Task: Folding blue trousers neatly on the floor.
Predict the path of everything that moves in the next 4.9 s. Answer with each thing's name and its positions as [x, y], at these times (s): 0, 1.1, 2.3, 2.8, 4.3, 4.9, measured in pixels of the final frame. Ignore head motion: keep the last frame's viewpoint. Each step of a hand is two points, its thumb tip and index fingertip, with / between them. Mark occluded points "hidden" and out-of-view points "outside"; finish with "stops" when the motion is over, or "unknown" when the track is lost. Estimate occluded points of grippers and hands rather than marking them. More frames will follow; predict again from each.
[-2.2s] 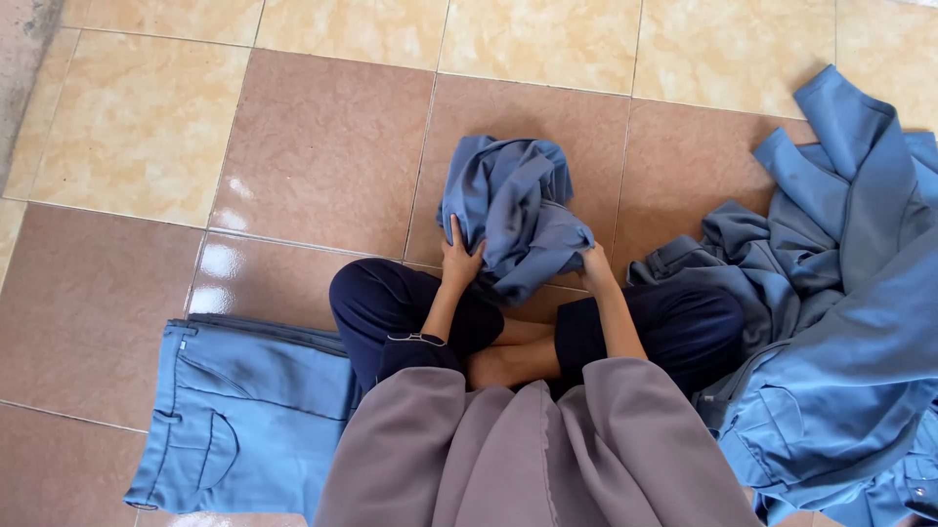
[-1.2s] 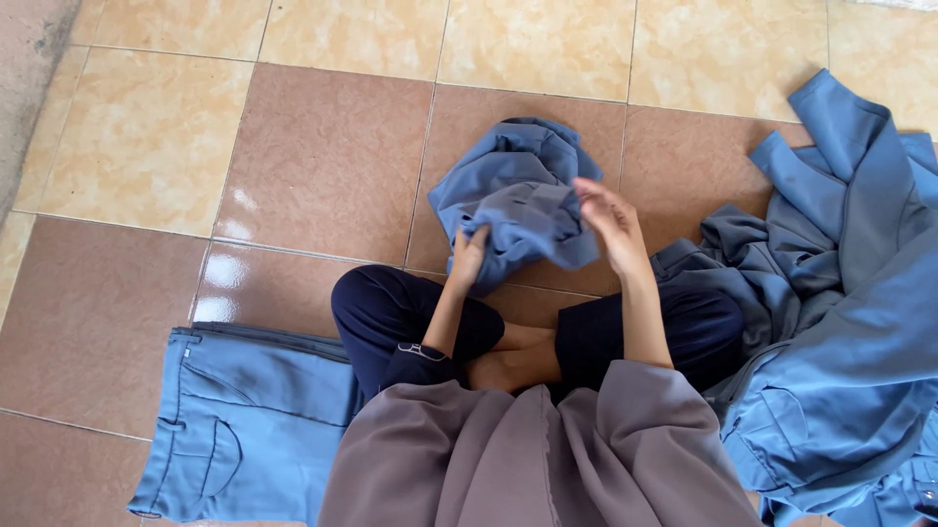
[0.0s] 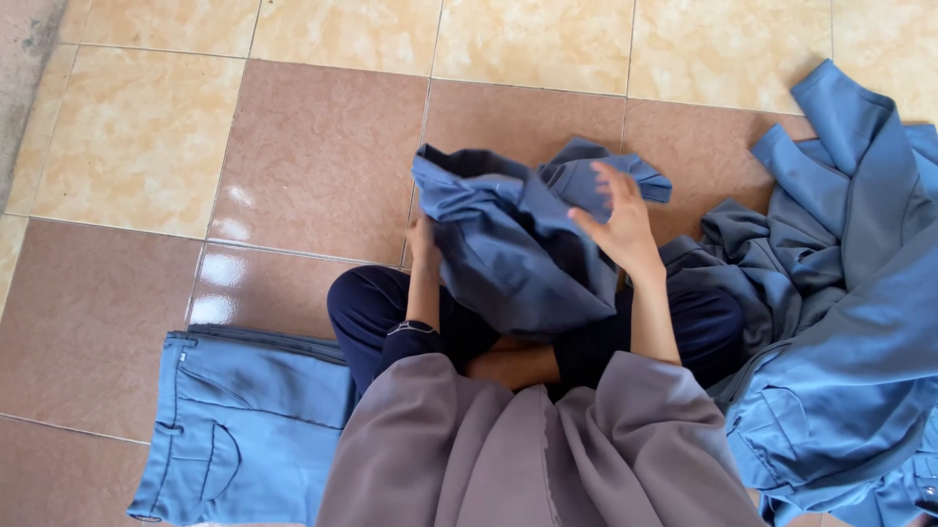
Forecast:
blue trousers: [525, 242] [524, 231] [539, 225] [533, 234] [528, 224] [504, 235]
left hand: [428, 208]/[422, 213] [483, 245]/[482, 257] [526, 227]/[496, 200] [471, 221]/[462, 212] [461, 146]/[463, 138] [439, 107]/[427, 107]
right hand: [570, 210]/[596, 163] [546, 258]/[540, 246] [509, 261]/[538, 229] [584, 224]/[579, 222] [561, 139]/[559, 151] [473, 223]/[487, 162]

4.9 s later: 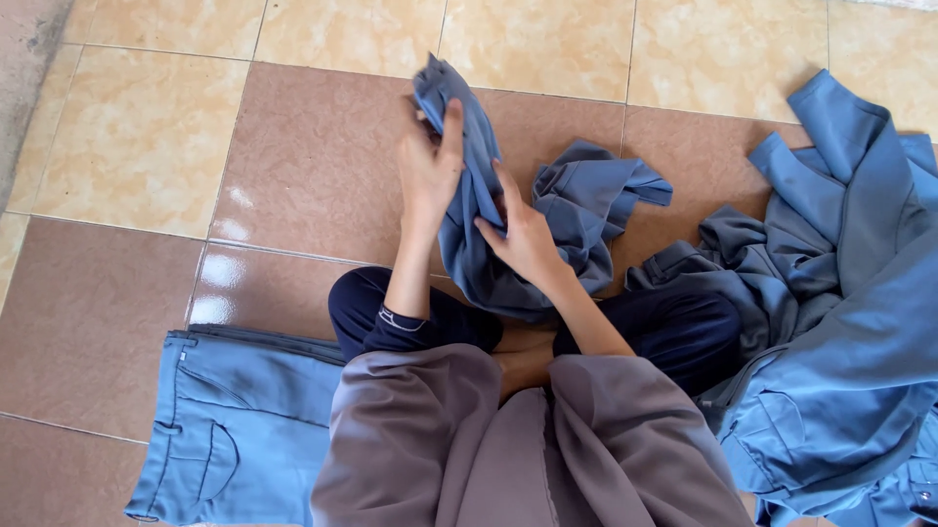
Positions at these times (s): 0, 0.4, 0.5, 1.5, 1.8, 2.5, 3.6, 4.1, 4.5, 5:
blue trousers: [513, 234] [500, 207] [515, 192] [499, 218] [511, 227] [575, 158] [585, 184] [538, 176] [504, 182] [487, 193]
left hand: [453, 105]/[442, 106] [416, 78]/[402, 83] [421, 82]/[404, 75] [415, 81]/[404, 85] [402, 83]/[382, 71] [341, 143]/[334, 154] [484, 221]/[481, 216] [443, 161]/[428, 179] [436, 159]/[424, 154] [358, 134]/[343, 122]
right hand: [482, 223]/[497, 162] [537, 203]/[546, 178] [603, 175]/[602, 152] [508, 277]/[519, 270] [572, 255]/[575, 250] [635, 227]/[637, 219] [580, 237]/[584, 236] [575, 250]/[579, 235] [575, 266]/[570, 248] [614, 221]/[627, 222]

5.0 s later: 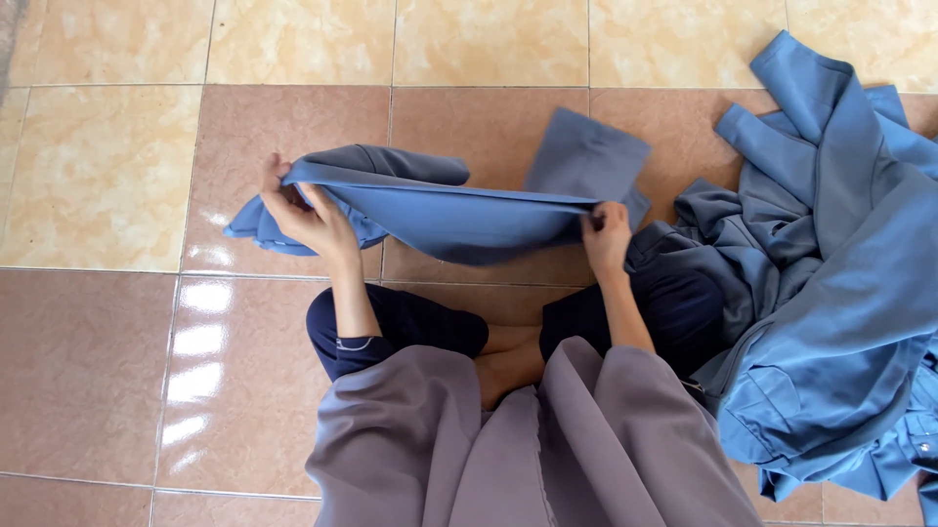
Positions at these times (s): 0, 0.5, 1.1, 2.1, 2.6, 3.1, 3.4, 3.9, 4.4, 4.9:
blue trousers: [447, 208] [477, 188] [476, 160] [446, 174] [412, 190] [415, 189] [401, 189] stops
left hand: [298, 171]/[280, 161] [342, 162]/[325, 170] [327, 223]/[324, 219] [393, 224]/[377, 211] [375, 248]/[342, 223] [417, 246]/[410, 213] [390, 242]/[375, 210] [411, 241]/[407, 235] [413, 242]/[408, 236] [417, 247]/[410, 243]
right hand: [584, 216]/[597, 216] [671, 178]/[670, 159] [633, 208]/[630, 189] [613, 208]/[610, 195] [635, 214]/[637, 207] [613, 213]/[631, 214] [601, 227]/[618, 214] [600, 221]/[614, 214] [603, 221]/[615, 212] [610, 234]/[625, 235]

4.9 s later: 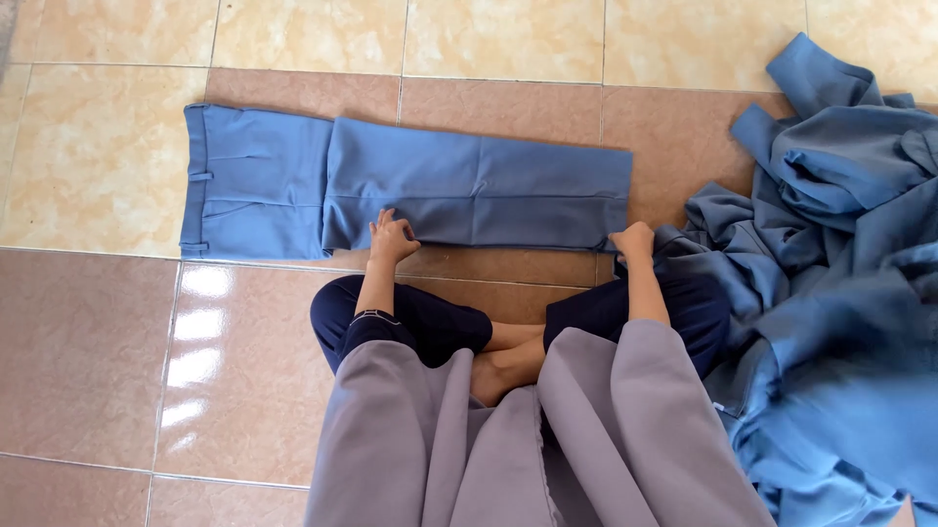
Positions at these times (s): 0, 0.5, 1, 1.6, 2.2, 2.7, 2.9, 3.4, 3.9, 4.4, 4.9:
blue trousers: [406, 184] [409, 184] [440, 191] [402, 191] [371, 190] [373, 187] [379, 188] [481, 195] [509, 193] [500, 196] [490, 198]
left hand: [417, 245]/[410, 240] [423, 251]/[417, 235] [462, 247]/[448, 232] [516, 220]/[507, 208] [387, 199]/[382, 177] [414, 233]/[387, 212] [419, 236]/[394, 212] [429, 227]/[400, 204] [448, 244]/[423, 208] [463, 230]/[461, 219] [506, 219]/[495, 203]
right hand: [613, 237]/[628, 238] [625, 205]/[635, 205] [675, 191]/[683, 181] [520, 244]/[530, 223] [531, 237]/[541, 218] [521, 255]/[521, 240] [532, 235]/[532, 227] [645, 195]/[642, 216] [689, 200]/[685, 196] [579, 220]/[582, 193] [513, 259]/[519, 231]

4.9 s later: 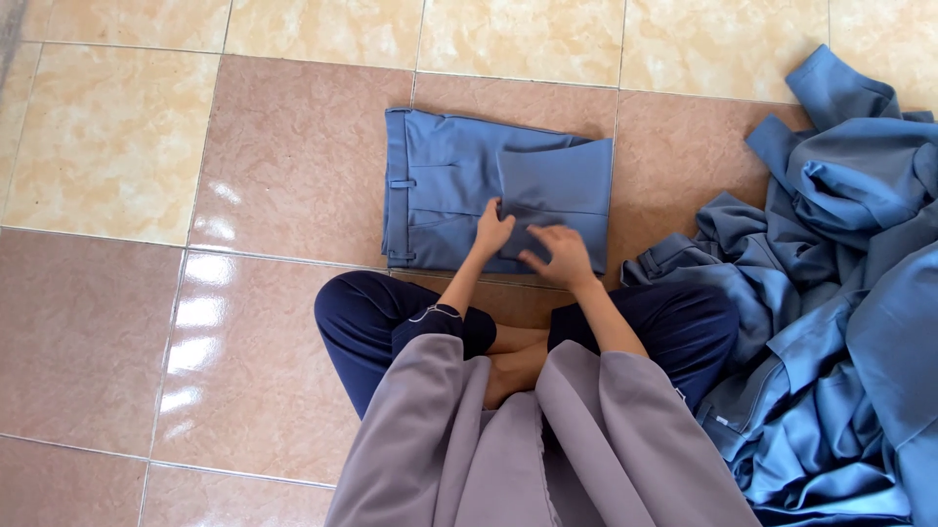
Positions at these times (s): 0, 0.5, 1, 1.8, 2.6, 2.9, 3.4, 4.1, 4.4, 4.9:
blue trousers: [498, 193] [472, 192] [472, 192] [490, 177] [514, 193] stops
left hand: [513, 216]/[502, 199] [404, 200]/[384, 175] [487, 258]/[473, 244] [485, 262]/[455, 263] [475, 241]/[452, 231] [480, 239]/[464, 235] [471, 248]/[456, 242] [459, 234]/[442, 220] [461, 230]/[448, 215] [467, 232]/[458, 228]
right hand: [518, 256]/[527, 228] [548, 231]/[558, 210] [540, 256]/[537, 245] [549, 234]/[551, 228] [558, 242]/[580, 240] [550, 244]/[567, 230] [551, 256]/[562, 241] [559, 233]/[566, 225] [551, 250]/[561, 228] [555, 238]/[561, 228]

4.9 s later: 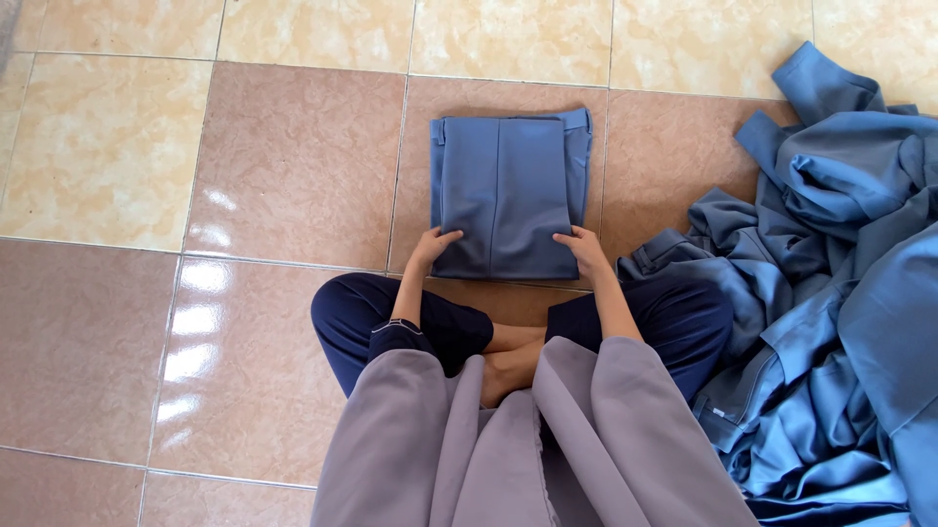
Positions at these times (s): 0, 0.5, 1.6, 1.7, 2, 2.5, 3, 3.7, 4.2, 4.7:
blue trousers: [509, 195] [505, 195] [570, 153] [551, 169] [527, 191] [523, 193] [512, 210] [520, 212] [521, 212] [514, 226]
left hand: [463, 233]/[455, 229] [459, 238]/[454, 233] [552, 235]/[557, 237] [498, 225]/[501, 222] [432, 227]/[430, 222] [476, 244]/[453, 234] [452, 261]/[435, 247] [448, 242]/[444, 240] [456, 242]/[441, 231] [456, 226]/[444, 233]
right hand: [551, 236]/[557, 227] [549, 236]/[554, 232] [524, 201]/[531, 183] [480, 224]/[480, 195] [467, 265]/[473, 240] [578, 240]/[605, 227] [566, 276]/[582, 253] [586, 231]/[584, 232] [581, 228]/[595, 231] [565, 226]/[573, 232]

